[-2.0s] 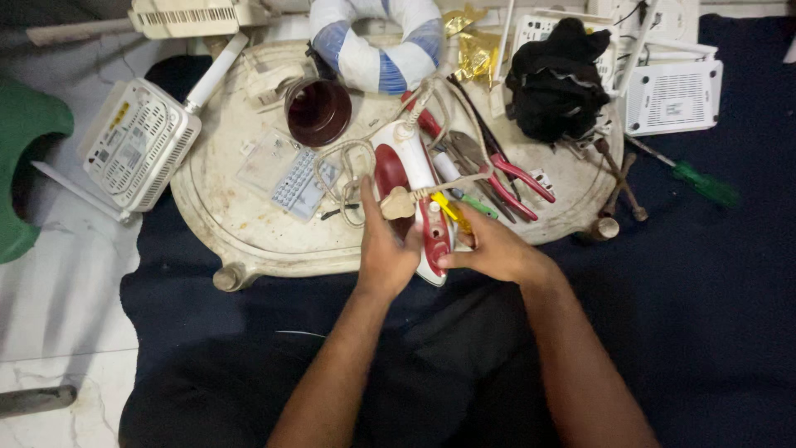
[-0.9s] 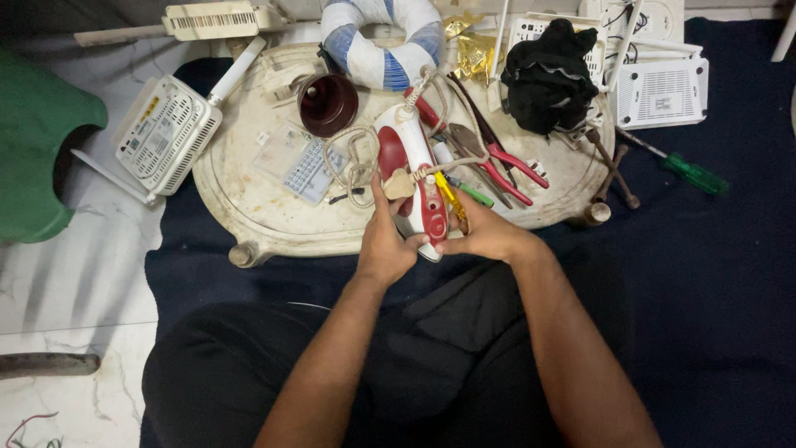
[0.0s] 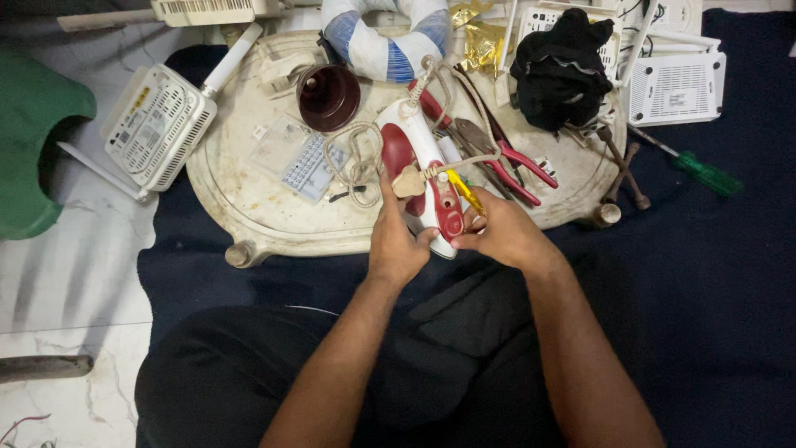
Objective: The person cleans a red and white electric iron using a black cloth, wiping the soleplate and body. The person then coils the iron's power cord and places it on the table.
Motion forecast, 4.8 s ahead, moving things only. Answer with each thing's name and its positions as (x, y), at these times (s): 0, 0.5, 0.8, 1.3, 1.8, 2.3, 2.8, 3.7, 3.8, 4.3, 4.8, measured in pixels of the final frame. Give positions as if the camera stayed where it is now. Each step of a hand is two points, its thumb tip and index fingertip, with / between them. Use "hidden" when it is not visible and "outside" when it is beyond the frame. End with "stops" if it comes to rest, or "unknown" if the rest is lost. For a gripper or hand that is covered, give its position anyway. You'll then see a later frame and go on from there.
red and white electric iron: (419, 171) (417, 167) (418, 160) (419, 154) stops
yellow screwdriver: (465, 193) (463, 190) (458, 189) (453, 190) (460, 195) (490, 185) (490, 183) (481, 182) (487, 180) (489, 173) (487, 182)
left hand: (435, 233)/(378, 167) (447, 228)/(386, 164) (446, 220)/(377, 161) (452, 214)/(377, 154) (445, 211)/(371, 158) (446, 210)/(374, 153) (447, 222)/(374, 160) (443, 221)/(374, 162) (442, 221)/(373, 162) (444, 213)/(375, 159) (448, 219)/(412, 177)
right hand: (454, 245)/(463, 190) (447, 242)/(465, 184) (438, 242)/(455, 174) (435, 233)/(458, 172) (450, 237)/(463, 197) (458, 182)/(459, 181) (452, 185)/(451, 180) (444, 184)/(441, 181) (449, 185)/(447, 190) (454, 177)/(450, 184) (451, 190)/(446, 194)

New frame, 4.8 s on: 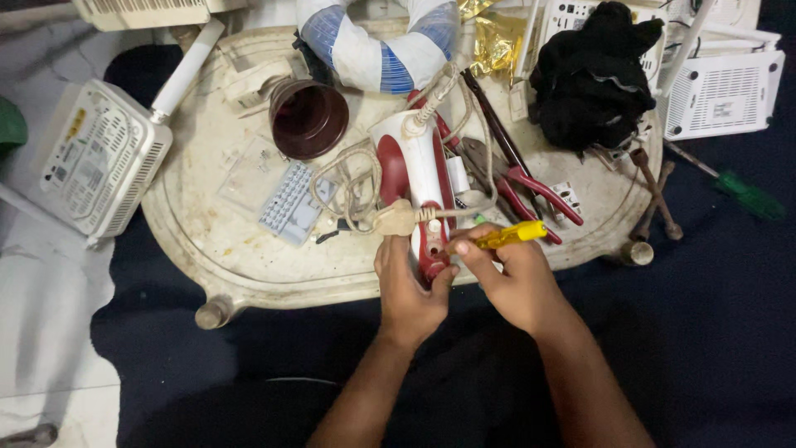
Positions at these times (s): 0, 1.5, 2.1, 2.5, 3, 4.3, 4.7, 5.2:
yellow screwdriver: (502, 238) (471, 224) (458, 245) (455, 245) (457, 248) (447, 248) stops
left hand: (454, 269)/(413, 223) (447, 278)/(422, 207) (439, 290)/(407, 203) (434, 280)/(406, 209) (436, 285)/(402, 207) (429, 282)/(398, 202) stops
right hand: (461, 248)/(454, 247) (455, 241)/(453, 242) (449, 272)/(454, 258) (446, 268)/(458, 256) (445, 274)/(454, 257) (435, 275)/(450, 207) stops

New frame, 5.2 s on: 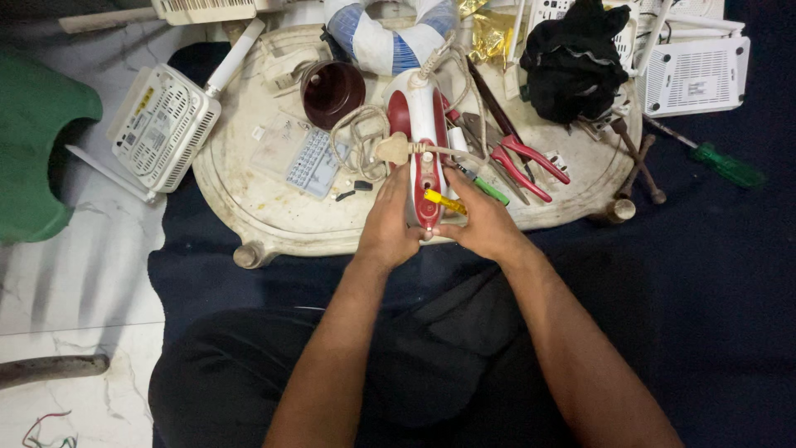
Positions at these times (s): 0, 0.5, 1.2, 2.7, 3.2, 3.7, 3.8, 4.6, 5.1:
yellow screwdriver: (446, 202) (446, 201) (443, 200) (441, 199) (431, 211) (447, 197) (445, 193) (465, 159) (487, 163)
beige power plug with cord: (393, 149) (393, 149) (393, 149) (393, 149) (393, 149) (393, 149) (393, 149) (391, 148) (399, 172)
left hand: (429, 236)/(403, 163) (425, 231)/(403, 161) (424, 230)/(405, 160) (417, 219)/(409, 157) (424, 223)/(398, 159) (406, 216)/(396, 169) (406, 213)/(394, 168) (397, 176)/(371, 149) (409, 172)/(401, 151)
right hand: (434, 232)/(448, 165) (433, 231)/(445, 164) (430, 232)/(450, 163) (426, 230)/(448, 161) (425, 229)/(447, 162) (432, 221)/(444, 171) (432, 220)/(447, 172) (449, 157)/(456, 144) (457, 166)/(476, 151)

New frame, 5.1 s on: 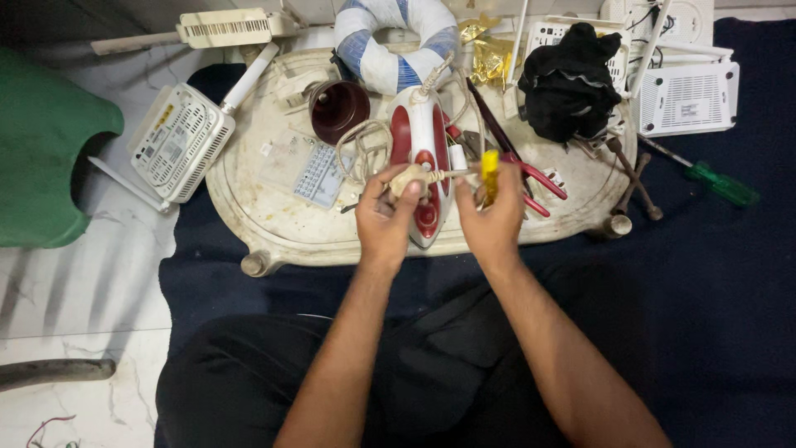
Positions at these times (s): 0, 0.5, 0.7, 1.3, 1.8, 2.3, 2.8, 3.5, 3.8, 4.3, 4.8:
yellow screwdriver: (489, 178) (457, 200) (482, 170) (454, 195) (472, 204) stops
black cloth: (570, 85) (570, 85) (570, 85) (570, 85) (570, 85) (539, 100) (428, 209) (443, 211) (438, 212) (438, 220) (436, 178)
beige power plug with cord: (405, 180) (417, 187) (395, 195) (389, 187) (391, 184) (388, 183) (397, 207) (421, 195) (403, 204) (402, 199) (408, 196)
left hand: (415, 186)/(408, 167) (427, 193)/(423, 174) (407, 189)/(404, 182) (398, 185)/(376, 170) (404, 186)/(385, 165) (405, 187)/(387, 166) (427, 209)/(416, 188) (427, 214)/(423, 178) (422, 213)/(418, 180) (416, 209)/(409, 177) (426, 192)/(411, 156)
right hand: (460, 181)/(478, 167) (434, 202)/(447, 187) (471, 172)/(473, 168) (443, 198)/(447, 182) (510, 176)/(516, 155) (547, 111)/(554, 110) (467, 179)/(457, 155) (467, 156)/(457, 167) (436, 191)/(443, 177) (432, 195)/(441, 178) (425, 157)/(431, 134)

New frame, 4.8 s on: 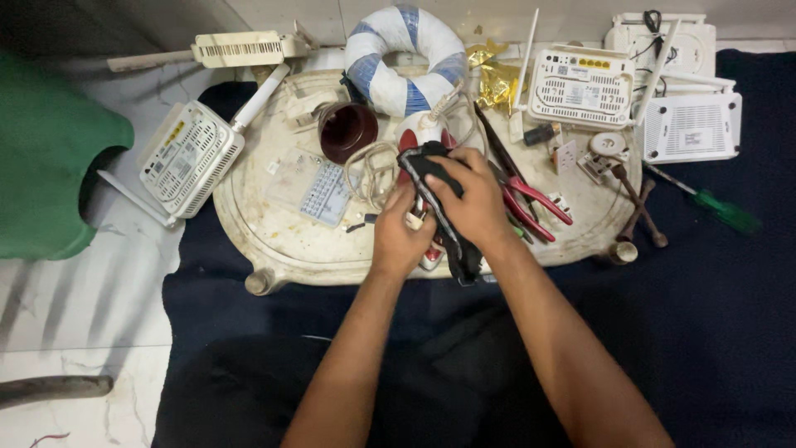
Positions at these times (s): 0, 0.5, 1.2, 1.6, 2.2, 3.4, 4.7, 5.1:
black cloth: (442, 199) (440, 190) (448, 198) (450, 199) (443, 195) (427, 179) (445, 183) (461, 196)
right hand: (431, 178)/(437, 156) (433, 169)/(441, 154) (436, 172)/(447, 163) (435, 156)/(441, 161) (421, 152)/(432, 146) (414, 147)/(424, 132) (438, 127)/(447, 120) (454, 139)/(464, 136)

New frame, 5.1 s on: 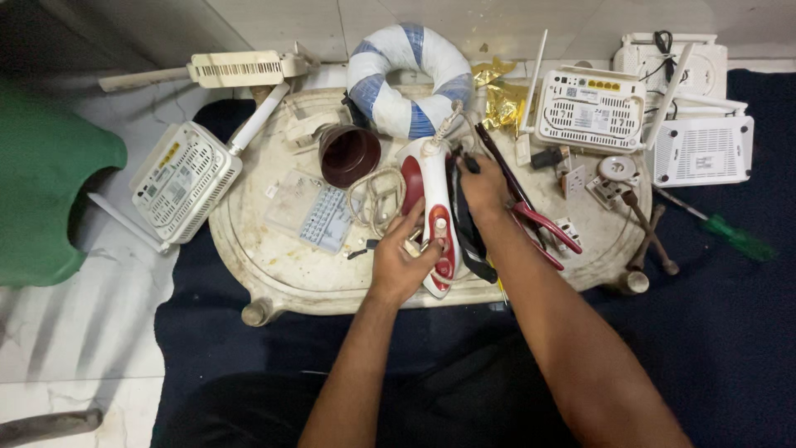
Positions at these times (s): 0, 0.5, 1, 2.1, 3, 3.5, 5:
red and white electric iron: (433, 212) (430, 210) (435, 209) (435, 203) (425, 208) (417, 205) (402, 198)
black cloth: (466, 218) (450, 186) (481, 267) (477, 229) (486, 247) (465, 223) (449, 227)
left hand: (443, 244)/(423, 200) (440, 243)/(421, 198) (439, 244)/(418, 199) (436, 232)/(409, 216) (400, 217)/(380, 180) (393, 211)/(372, 179) (379, 208)/(350, 178)
right hand: (458, 160)/(468, 156) (443, 175)/(447, 155) (469, 238)/(470, 220) (473, 214)/(488, 185) (435, 252)/(425, 238) (437, 220)/(434, 203) (431, 240)/(421, 221)

